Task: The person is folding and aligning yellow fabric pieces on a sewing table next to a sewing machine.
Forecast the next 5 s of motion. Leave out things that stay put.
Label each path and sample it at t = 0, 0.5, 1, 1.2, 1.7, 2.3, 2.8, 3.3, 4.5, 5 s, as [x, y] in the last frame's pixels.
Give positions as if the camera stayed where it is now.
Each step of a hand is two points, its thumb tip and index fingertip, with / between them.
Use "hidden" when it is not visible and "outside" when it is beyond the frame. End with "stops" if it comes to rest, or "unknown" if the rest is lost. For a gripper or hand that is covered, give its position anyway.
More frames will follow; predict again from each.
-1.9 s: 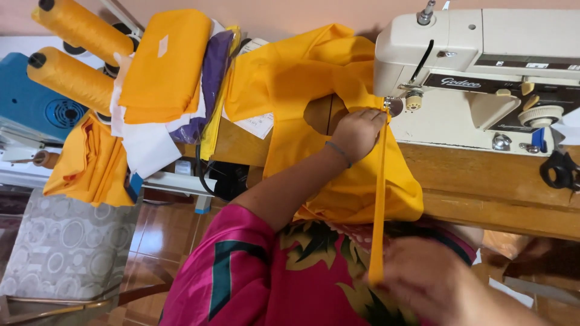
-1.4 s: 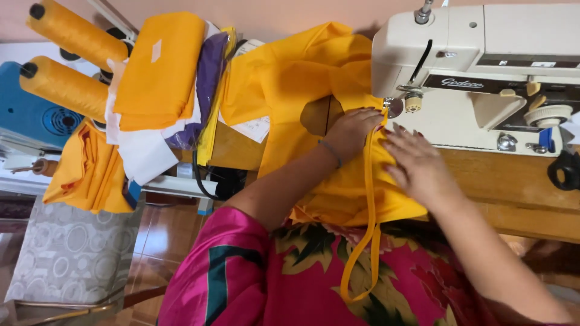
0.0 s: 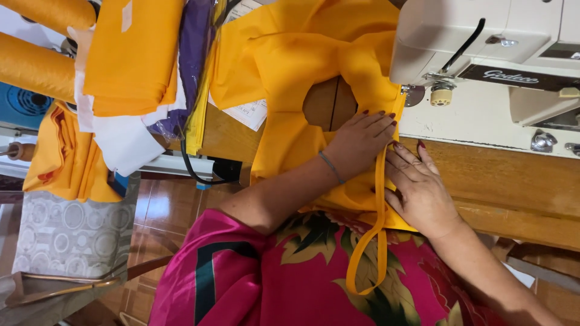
narrow yellow fabric strip: [379, 222] [378, 223] [378, 223] [379, 223] [380, 220] [378, 216] [375, 217] [378, 216] [367, 211] [365, 213]
left hand: [388, 135]/[400, 124] [388, 137]/[398, 126] [388, 140]/[396, 127] [394, 138]/[397, 125] [396, 129]/[398, 114] [399, 118]/[403, 103] [395, 121]/[401, 105] [396, 130]/[406, 111] [397, 136]/[406, 123] [396, 144]/[404, 125]

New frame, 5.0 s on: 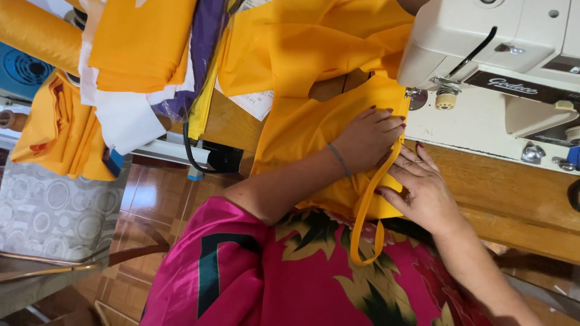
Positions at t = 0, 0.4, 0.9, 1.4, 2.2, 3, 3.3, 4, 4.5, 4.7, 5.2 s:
yellow garment with neck opening: [319, 110] [320, 108] [319, 104] [319, 101] [320, 102] [317, 105] [318, 104] [319, 105] [318, 104] [319, 103] [320, 96]
narrow yellow fabric strip: [362, 210] [360, 210] [352, 208] [365, 187] [368, 181] [361, 199] [368, 191] [369, 193] [368, 194] [367, 194] [364, 188]
left hand: [397, 145]/[406, 128] [396, 140]/[404, 125] [394, 130]/[406, 114] [395, 117]/[410, 105] [395, 128]/[397, 129] [395, 125]/[403, 112] [393, 123]/[406, 113] [395, 133]/[407, 118] [393, 133]/[406, 118] [393, 127]/[408, 117] [398, 117]/[408, 109]
right hand: [378, 192]/[384, 170] [379, 189]/[384, 168] [379, 189]/[382, 163] [379, 190]/[381, 163] [407, 106]/[402, 124] [337, 273]/[360, 283] [394, 184]/[392, 176] [391, 187]/[392, 171] [392, 187]/[392, 171] [393, 186]/[392, 169] [392, 186]/[392, 164]

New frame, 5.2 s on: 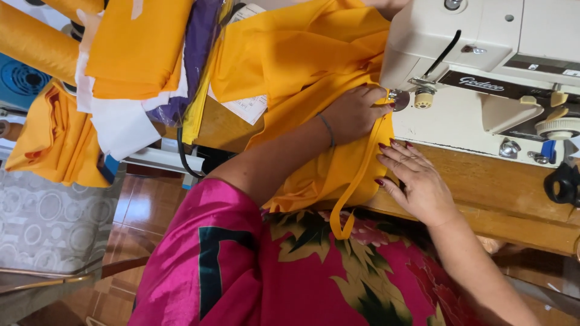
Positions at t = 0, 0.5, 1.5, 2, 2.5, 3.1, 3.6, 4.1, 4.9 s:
narrow yellow fabric strip: [354, 186] [361, 186] [364, 188] [357, 180] [349, 174] [376, 179] [374, 175] [363, 178] [366, 169]
left hand: [383, 116]/[392, 109] [382, 126]/[385, 126] [384, 144]/[391, 131] [378, 133]/[390, 123] [380, 116]/[392, 114] [386, 128]/[392, 121] [387, 131]/[396, 126] [379, 132]/[390, 128] [381, 119]/[391, 116]
right hand: [379, 179]/[378, 159] [380, 182]/[382, 161] [375, 180]/[376, 160] [370, 172]/[374, 153] [364, 164]/[369, 141] [364, 167]/[370, 144] [364, 166]/[369, 143] [380, 158]/[380, 151] [380, 155]/[380, 141]

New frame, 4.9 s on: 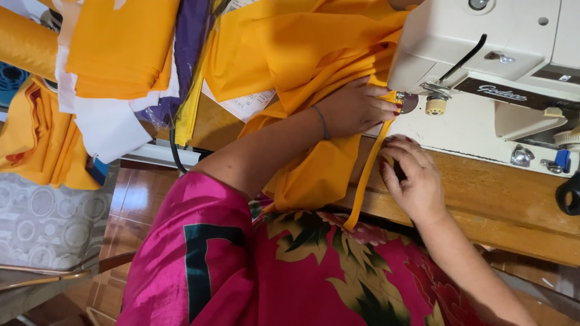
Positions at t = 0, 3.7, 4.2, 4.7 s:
narrow yellow fabric strip: [366, 174] [384, 167] stops

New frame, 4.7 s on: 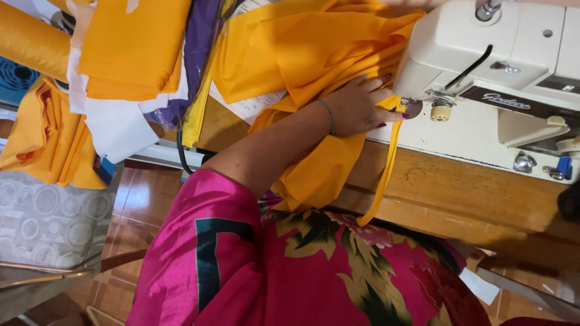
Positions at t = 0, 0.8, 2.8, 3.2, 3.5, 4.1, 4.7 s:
yellow garment with neck opening: [313, 89] [313, 98] [312, 105] [300, 105] [301, 104] stops
black-handled scissors: [570, 203] [570, 203] [534, 239] [397, 187] [391, 181] [388, 154] [388, 153]
left hand: [383, 124]/[403, 120] [382, 109]/[392, 88] [385, 111]/[377, 106] [358, 131]/[362, 129] [358, 133]/[362, 131] [354, 131]/[359, 131] [353, 133]/[359, 133]
right hand: [548, 288]/[540, 282] [459, 163]/[454, 159] [519, 267]/[526, 236] [404, 215]/[402, 192] [395, 206]/[397, 191] [401, 181]/[396, 151] [405, 182]/[399, 153]

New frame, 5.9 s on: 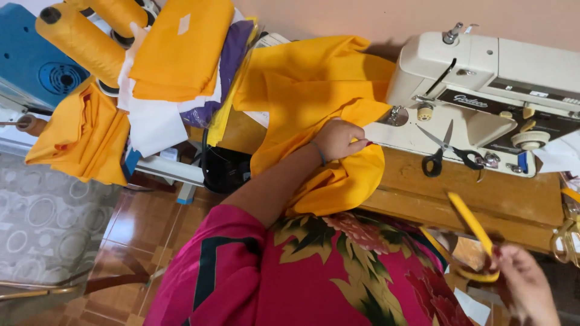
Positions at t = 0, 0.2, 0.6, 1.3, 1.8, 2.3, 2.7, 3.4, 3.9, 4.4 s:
yellow garment with neck opening: [317, 113] [322, 119] [315, 112] [317, 105] [318, 103] [321, 103] [316, 105] [316, 97] stops
narrow yellow fabric strip: [477, 228] [439, 252] [430, 247] [430, 247] [430, 247] [430, 247] [430, 247] hidden hidden hidden
black-handled scissors: [444, 149] [444, 149] [444, 149] [442, 144] [460, 175] [547, 184] [533, 171] [533, 171] [533, 171] hidden
left hand: [368, 141]/[356, 146] [375, 143]/[382, 141] [368, 128]/[372, 118] [386, 117]/[382, 119] [383, 121]/[378, 111] [401, 118]/[385, 98] [390, 115]/[383, 117] [380, 117]/[396, 109] [378, 115]/[395, 109] [380, 107]/[382, 110]
right hand: [494, 255]/[487, 256] [469, 275]/[464, 263] [485, 307]/[482, 306] [432, 153]/[455, 141] [459, 186]/[464, 175] [544, 191]/[541, 187] [416, 149]/[418, 147] [385, 130]/[384, 128] [425, 104]/[426, 104] [409, 114]/[425, 113]

